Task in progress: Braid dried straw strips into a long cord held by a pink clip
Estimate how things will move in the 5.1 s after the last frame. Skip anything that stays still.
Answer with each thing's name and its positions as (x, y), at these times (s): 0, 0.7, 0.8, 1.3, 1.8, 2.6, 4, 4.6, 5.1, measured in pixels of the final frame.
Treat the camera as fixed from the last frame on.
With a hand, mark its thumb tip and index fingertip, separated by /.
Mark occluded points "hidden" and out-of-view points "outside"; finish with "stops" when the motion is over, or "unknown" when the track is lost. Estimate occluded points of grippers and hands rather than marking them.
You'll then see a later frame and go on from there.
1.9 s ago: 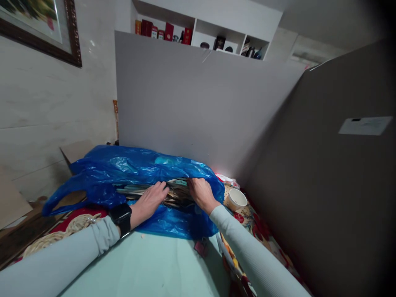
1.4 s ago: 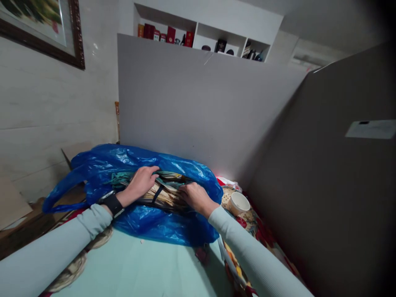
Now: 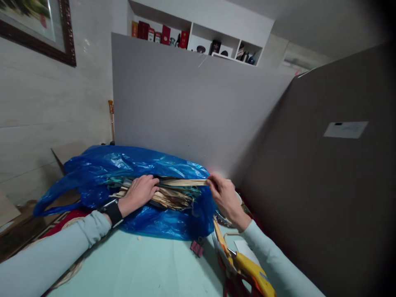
blue plastic bag: (136, 175) (135, 177) (137, 177) (142, 187) (141, 190) (142, 202) stops
dried straw husk strip: (181, 182) (172, 190) (174, 192) (170, 230) (177, 190) (159, 255) (178, 281) outside outside
left hand: (157, 190)/(157, 182) (159, 196)/(162, 195) (144, 193)/(153, 196) (120, 191)/(137, 186) (141, 211)/(144, 200) outside/(180, 287) (178, 295)/(170, 287) outside outside
right hand: (209, 180)/(207, 187) (203, 186)/(200, 189) (204, 192)/(201, 195) (195, 223)/(194, 215) (200, 209)/(198, 214) outside (192, 292)/outside outside outside

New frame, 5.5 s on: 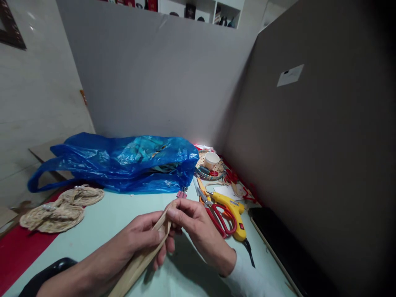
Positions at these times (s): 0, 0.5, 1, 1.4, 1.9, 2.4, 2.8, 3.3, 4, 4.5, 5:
dried straw husk strip: (144, 257) (139, 256) (158, 231) (143, 245) (150, 247) (146, 248) (147, 250) (148, 248) (144, 248) (138, 249) (137, 250)
left hand: (175, 229)/(177, 237) (165, 223)/(165, 241) (159, 228)/(153, 244) (179, 203)/(175, 214) (180, 197)/(177, 204) (180, 199)/(178, 205) (178, 199)/(178, 204) (180, 200)/(179, 206) (179, 196)/(178, 201) (178, 199)/(174, 203) (177, 199)/(172, 203)
right hand: (167, 208)/(170, 224) (162, 217)/(164, 227) (164, 225)/(156, 225) (191, 181)/(186, 187) (190, 181)/(185, 186) (192, 178)/(189, 186) (188, 181)/(188, 184) (189, 186)/(186, 186) (183, 184)/(184, 182) (181, 193)/(182, 193) (185, 197)/(185, 199)

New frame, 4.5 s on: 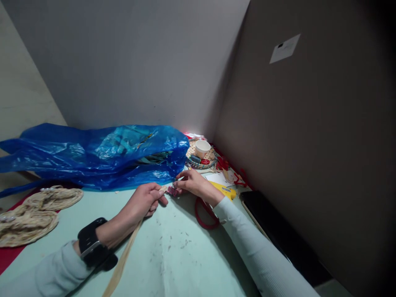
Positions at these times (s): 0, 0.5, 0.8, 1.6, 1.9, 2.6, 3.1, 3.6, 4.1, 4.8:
dried straw husk strip: (127, 249) (125, 251) (127, 242) (157, 169) (156, 170) (158, 172) (155, 172) (132, 208) (100, 258) (117, 240)
pink binder clip: (174, 191) (171, 191) (180, 170) (166, 163) (163, 164) (165, 165) (161, 168) (161, 169) (163, 176) (163, 180)
left hand: (169, 192)/(164, 196) (167, 191)/(163, 196) (166, 182)/(163, 189) (155, 170)/(162, 174) (157, 170)/(161, 179) (157, 174)/(150, 193) (158, 173)/(154, 192) (159, 170)/(154, 194) (160, 178)/(161, 186) (165, 176)/(164, 186)
right hand: (172, 184)/(173, 185) (176, 189)/(176, 191) (183, 171)/(179, 169) (175, 161)/(172, 154) (173, 163)/(170, 156) (172, 164)/(169, 158) (168, 165)/(166, 162) (167, 167)/(165, 163) (164, 170)/(165, 163) (177, 170)/(178, 174)

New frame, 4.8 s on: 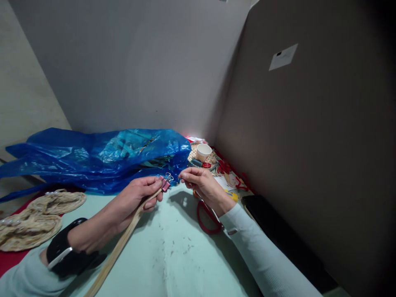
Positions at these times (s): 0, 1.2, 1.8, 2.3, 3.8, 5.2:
dried straw husk strip: (121, 245) (125, 246) (142, 245) (139, 248) (147, 259) (147, 258)
pink binder clip: (165, 185) (163, 185) (172, 187) (167, 204) (175, 218) (170, 217)
thin dark string: (176, 179) (178, 177) (178, 180) hidden (184, 215) (189, 218)
left hand: (168, 180)/(166, 190) (167, 183)/(160, 194) (177, 186)/(171, 192) (171, 201)/(167, 212) (174, 212)/(175, 220) (169, 212)/(169, 225)
right hand: (179, 174)/(180, 179) (183, 170)/(183, 172) (177, 178)/(180, 179) (188, 204)/(185, 205) (180, 221)/(176, 215) (198, 205)/(200, 211)

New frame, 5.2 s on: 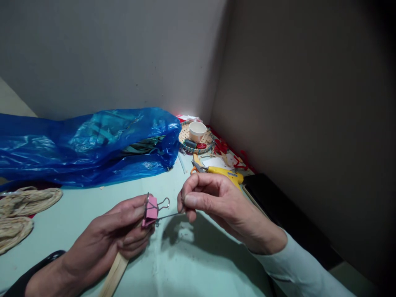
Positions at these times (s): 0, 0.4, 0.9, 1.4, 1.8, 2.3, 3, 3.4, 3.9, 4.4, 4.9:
dried straw husk strip: (118, 269) (118, 264) (124, 263) (119, 262) (114, 278) (110, 292) outside (102, 296) (116, 259) (136, 242) (135, 251)
pink binder clip: (151, 211) (142, 194) (151, 195) (148, 196) (150, 200) (156, 207) (157, 211) (157, 210) (150, 200) (155, 182) (159, 187)
thin dark string: (170, 215) (163, 208) (152, 212) (153, 211) (159, 202) (169, 199) (168, 203) (169, 204) (168, 193) (164, 169) (167, 173)
left hand: (149, 207)/(151, 221) (142, 193)/(148, 197) (153, 197)/(153, 193) (153, 197)/(150, 203) (154, 197)/(151, 204) (161, 204)/(154, 214) (165, 203)/(156, 217) (164, 205)/(155, 217) (159, 195)/(152, 207) (165, 179)/(156, 185) (162, 189)/(159, 194)
right hand: (181, 197)/(185, 204) (182, 205)/(192, 208) (147, 225)/(157, 215) (152, 219)/(163, 221) (168, 203)/(171, 212) (177, 192)/(179, 197) (170, 195)/(180, 191) (171, 207)/(179, 196) (181, 187)/(176, 193) (169, 163)/(165, 166) (172, 166)/(167, 169)

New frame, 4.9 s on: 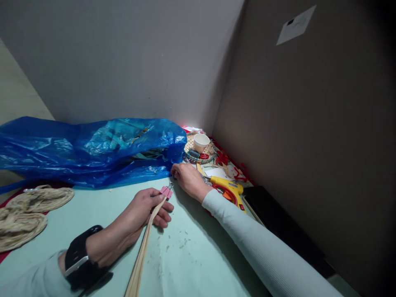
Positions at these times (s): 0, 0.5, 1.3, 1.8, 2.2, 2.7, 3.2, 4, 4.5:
dried straw husk strip: (142, 252) (183, 264) (173, 257) (177, 256) (176, 262) (174, 267) (174, 267) (169, 276) (168, 288)
left hand: (168, 194)/(166, 199) (179, 208)/(172, 212) (180, 220)/(173, 221) (181, 226)/(173, 227) (177, 230)/(169, 233) (175, 230)/(167, 236) (178, 230)/(162, 235) (176, 276)/(158, 280) outside
right hand: (177, 174)/(172, 176) (170, 211)/(177, 218) (180, 235)/(184, 232) (168, 233)/(177, 236) (174, 233)/(178, 240) (174, 233)/(174, 239) (174, 234)/(180, 243) (173, 272)/(186, 269) outside

